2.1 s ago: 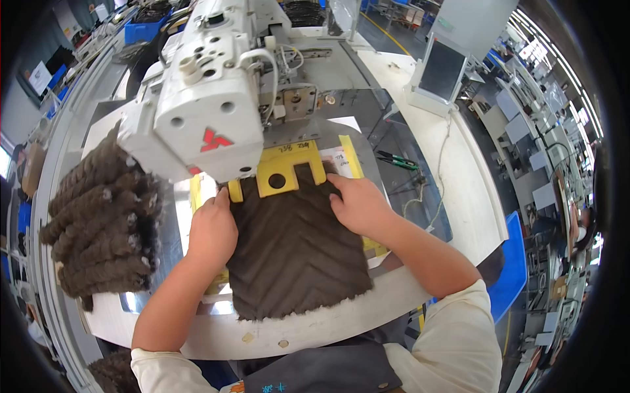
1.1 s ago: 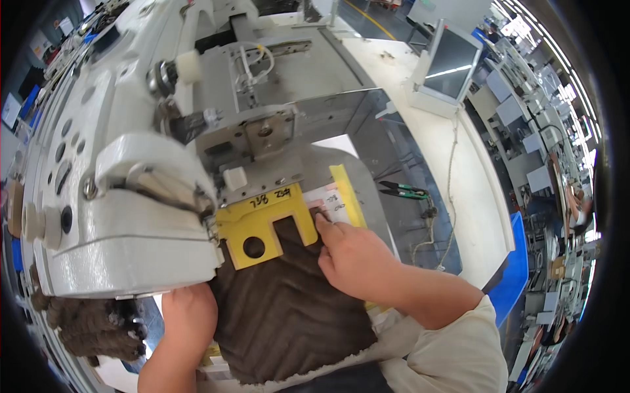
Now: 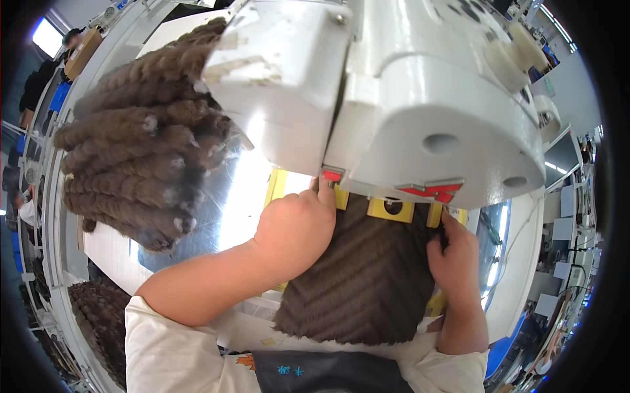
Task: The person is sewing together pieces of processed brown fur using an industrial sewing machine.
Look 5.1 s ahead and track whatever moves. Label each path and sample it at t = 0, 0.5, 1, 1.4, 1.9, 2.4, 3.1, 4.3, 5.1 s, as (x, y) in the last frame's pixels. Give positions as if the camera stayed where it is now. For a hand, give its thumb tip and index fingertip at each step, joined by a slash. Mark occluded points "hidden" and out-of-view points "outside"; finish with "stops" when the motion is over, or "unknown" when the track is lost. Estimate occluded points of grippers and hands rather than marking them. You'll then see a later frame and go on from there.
brown chevron fur panel: (362, 275) (367, 281) (380, 296) (383, 293) (373, 307) (401, 279) stops
brown fur strip: hidden hidden hidden hidden (114, 218) (102, 203) (376, 269) (421, 332) (413, 333)
left hand: (313, 210)/(313, 185) (314, 208)/(315, 189) (308, 194)/(308, 185) (304, 192)/(303, 183) (269, 201)/(270, 194) (139, 186)/(138, 172) (357, 248)/(362, 244) (366, 330)/(384, 293) (364, 314)/(380, 296)
right hand: (438, 240)/(443, 211) (438, 239)/(443, 212) (434, 232)/(438, 207) (429, 232)/(433, 210) (435, 228)/(438, 203) (430, 226)/(435, 207) (448, 279)/(457, 269) (387, 327)/(408, 306) (386, 319)/(403, 302)

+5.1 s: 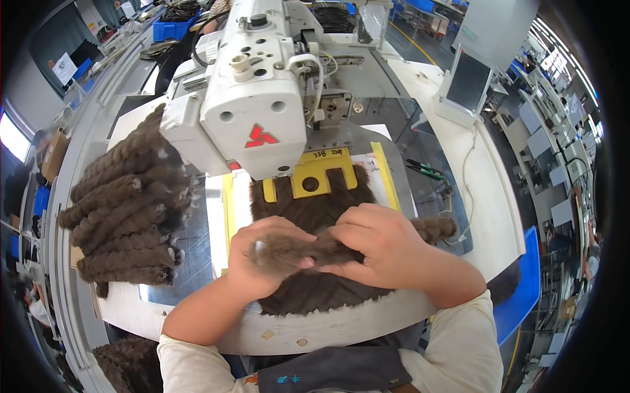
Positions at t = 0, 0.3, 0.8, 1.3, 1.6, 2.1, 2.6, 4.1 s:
brown fur strip: (337, 248) (335, 251) (281, 234) (327, 275) (330, 275) (306, 275) (294, 269) (289, 254)
left hand: (313, 264)/(310, 239) (313, 273)/(303, 241) (242, 203)/(247, 191) (304, 266)/(317, 256) (321, 270)/(321, 255) (323, 233)/(312, 238) (272, 218)/(280, 195) (277, 214)/(279, 208)
right hand: (333, 262)/(336, 240) (338, 270)/(345, 255) (323, 288)/(343, 269) (325, 271)/(321, 240) (328, 268)/(332, 248) (321, 207)/(324, 210) (290, 190)/(295, 177) (298, 173)/(300, 171)

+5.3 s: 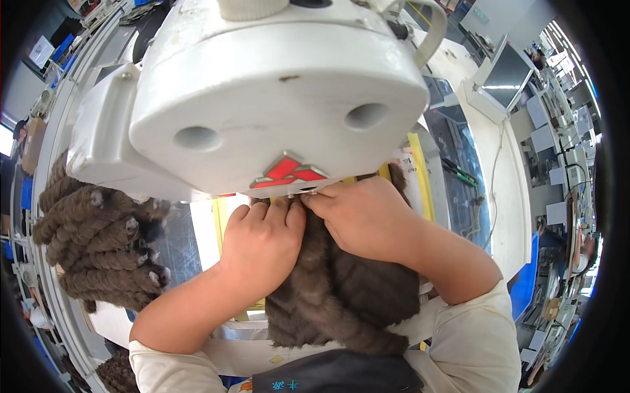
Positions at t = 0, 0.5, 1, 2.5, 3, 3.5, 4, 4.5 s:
brown fur strip: (318, 290) (330, 291) (335, 293) (339, 280) (321, 287) (303, 296) (302, 301) (303, 307)
left hand: (283, 228)/(289, 208) (288, 254)/(308, 215) (294, 276)/(315, 220) (299, 258)/(296, 201) (277, 264)/(287, 188) (251, 248)/(261, 182) (254, 251)/(267, 184) (250, 252)/(274, 189)
right hand: (331, 217)/(318, 207) (334, 211)/(319, 200) (339, 205)/(320, 194) (332, 165)/(321, 150) (333, 209)/(304, 198) (322, 215)/(300, 204) (321, 220)/(307, 212) (316, 236)/(307, 224)

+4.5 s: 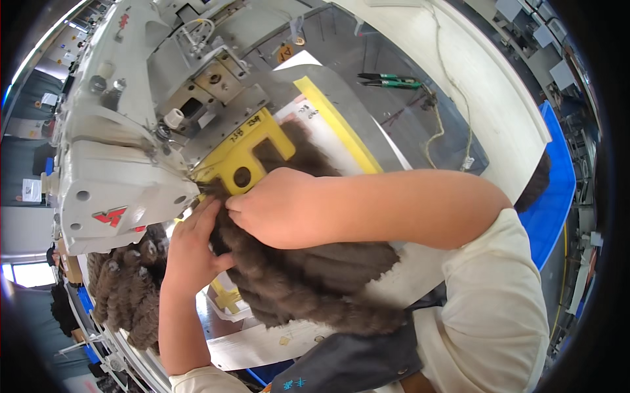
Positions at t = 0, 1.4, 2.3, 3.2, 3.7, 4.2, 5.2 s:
brown fur strip: (285, 290) (207, 332) (230, 326) (252, 251) (233, 234) (238, 255) (252, 272)
left hand: (229, 257)/(216, 200) (233, 352)/(208, 351) (323, 372)/(309, 375) (263, 261)/(251, 260) (248, 238)/(239, 221) (256, 264)/(245, 253) (229, 241)/(237, 211)
right hand: (262, 224)/(256, 215) (274, 223)/(253, 214) (284, 353)/(314, 338) (292, 233)/(297, 216) (258, 249)/(245, 210) (257, 270)/(240, 243) (237, 194)/(245, 178)

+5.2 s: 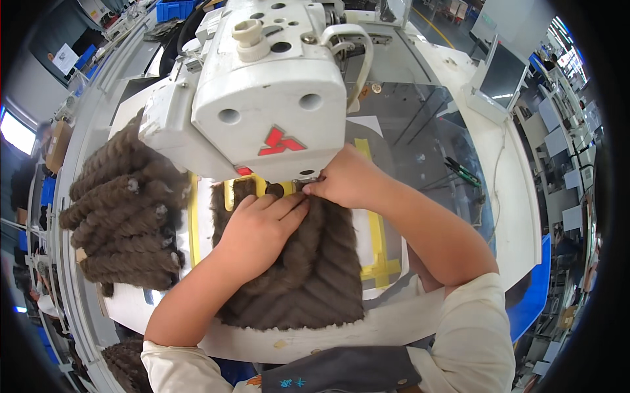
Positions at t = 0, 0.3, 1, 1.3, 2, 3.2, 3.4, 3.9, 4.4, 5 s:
brown fur strip: (285, 265) (290, 265) (290, 266) (292, 269) (298, 263) (296, 266) (299, 266) (315, 261) (262, 218) (267, 200)
left hand: (282, 228)/(304, 205) (291, 222)/(299, 210) (287, 211)/(294, 205) (289, 214)/(294, 208) (293, 213)/(295, 207) (294, 213)/(299, 202) (293, 215)/(303, 198) (303, 238)/(315, 207) (312, 240)/(321, 204) (311, 224)/(320, 192)
right hand: (306, 190)/(317, 180) (305, 182)/(326, 173) (315, 172)/(329, 172) (316, 172)/(326, 170) (320, 175)/(323, 168) (339, 198)/(322, 193) (339, 196)/(322, 192) (342, 188)/(325, 186) (344, 182)/(328, 180) (349, 163)/(339, 152)

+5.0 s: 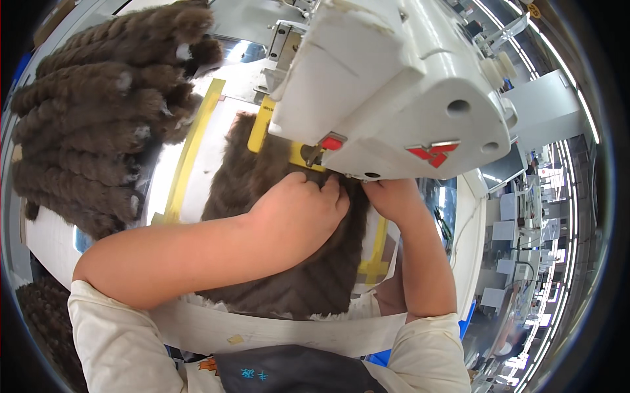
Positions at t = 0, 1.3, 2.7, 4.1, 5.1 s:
brown chevron fur panel: (295, 270) (295, 270) (295, 270) (347, 300) (451, 354)
brown fur strip: (268, 172) (296, 238) (274, 252) (350, 270) (453, 345)
left hand: (314, 219)/(334, 190) (288, 202)/(302, 190) (275, 222)/(297, 204) (328, 315)/(314, 302) (322, 269)/(328, 258)
right hand: (365, 174)/(360, 159) (345, 206)/(327, 189) (330, 221)/(317, 208) (367, 270)/(369, 251) (476, 357)/(482, 351)

